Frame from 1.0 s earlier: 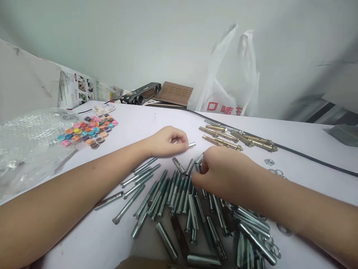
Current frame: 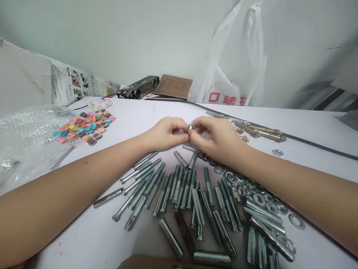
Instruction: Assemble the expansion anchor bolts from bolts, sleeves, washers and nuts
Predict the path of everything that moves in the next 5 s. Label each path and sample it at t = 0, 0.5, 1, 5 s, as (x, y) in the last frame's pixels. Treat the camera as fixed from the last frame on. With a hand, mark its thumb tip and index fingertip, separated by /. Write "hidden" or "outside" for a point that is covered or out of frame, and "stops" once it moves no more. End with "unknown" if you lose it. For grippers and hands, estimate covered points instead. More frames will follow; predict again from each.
slotted steel expansion sleeve: (193, 160) (193, 160) (193, 160) (205, 126)
right hand: (193, 133)/(190, 132) (197, 150)/(193, 151) (210, 142)/(199, 140) (192, 127)/(188, 126)

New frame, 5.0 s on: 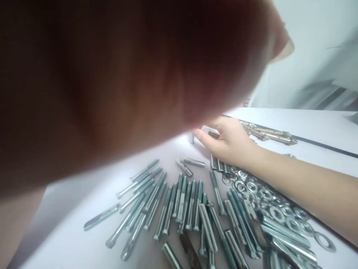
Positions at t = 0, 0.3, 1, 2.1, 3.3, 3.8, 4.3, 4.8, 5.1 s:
steel anchor bolt: (192, 137) (192, 137) (191, 126) stops
slotted steel expansion sleeve: (210, 131) (212, 134) (201, 112) (191, 106) (190, 117) (190, 127) stops
right hand: (196, 132)/(191, 131) (195, 133)/(190, 130) (194, 118)/(192, 120) (184, 112)/(184, 107) (187, 121)/(187, 114) (196, 121)/(203, 123) (222, 179)/(222, 153) (213, 155)/(240, 151) (199, 155)/(217, 158)

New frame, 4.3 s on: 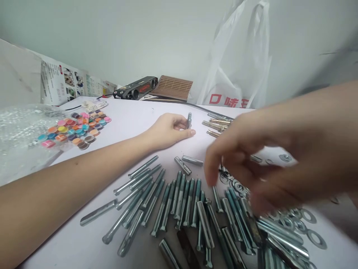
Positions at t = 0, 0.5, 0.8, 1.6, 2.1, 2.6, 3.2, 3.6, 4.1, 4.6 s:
steel anchor bolt: (189, 122) (189, 121) (189, 123) (194, 136) (192, 137) (193, 140) (190, 140) (193, 137) stops
slotted steel expansion sleeve: (189, 126) (189, 125) (189, 125) (194, 139) (192, 141) stops
left hand: (198, 133)/(189, 133) (199, 129)/(190, 133) (197, 132)/(189, 135) (202, 150)/(195, 143) (198, 156)/(193, 148) (197, 159)/(191, 150) (196, 161)/(191, 150) (198, 160)/(192, 150) (199, 159)/(193, 149) (195, 158)/(196, 146)
right hand: (221, 175)/(221, 151) (212, 154)/(238, 150) (198, 154)/(215, 156) (216, 147)/(219, 152) (215, 147)/(221, 155) (222, 145)/(218, 146) (245, 126)/(239, 123) (257, 169)/(263, 161) (241, 160)/(255, 164) (233, 143)/(235, 143)

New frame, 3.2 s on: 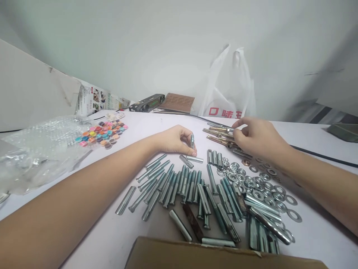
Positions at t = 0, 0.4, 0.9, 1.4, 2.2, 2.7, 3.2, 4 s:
right hand: (237, 131)/(233, 129) (249, 165)/(254, 159) (235, 157)/(247, 160) (229, 145)/(231, 145) (226, 147)/(230, 145) (222, 146)/(228, 149) (215, 157)/(216, 155) (231, 165)/(241, 168)

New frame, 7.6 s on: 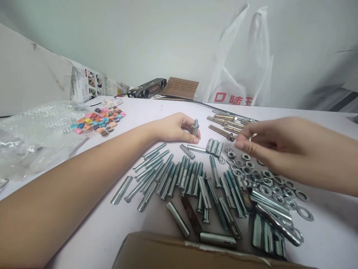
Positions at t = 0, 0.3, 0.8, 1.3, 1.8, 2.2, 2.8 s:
small spring washer: (236, 139) (194, 117) (195, 124) (194, 125) (195, 125) (195, 124) hidden
steel hex nut: (231, 155) (231, 155) (231, 155) (231, 155) (221, 143) (196, 118) (195, 121)
right hand: (234, 146)/(244, 154) (194, 116)/(195, 122) (196, 119)/(194, 127) (228, 147)/(238, 148) (221, 143)/(235, 147) (197, 122)/(200, 122) (192, 128)/(192, 115)

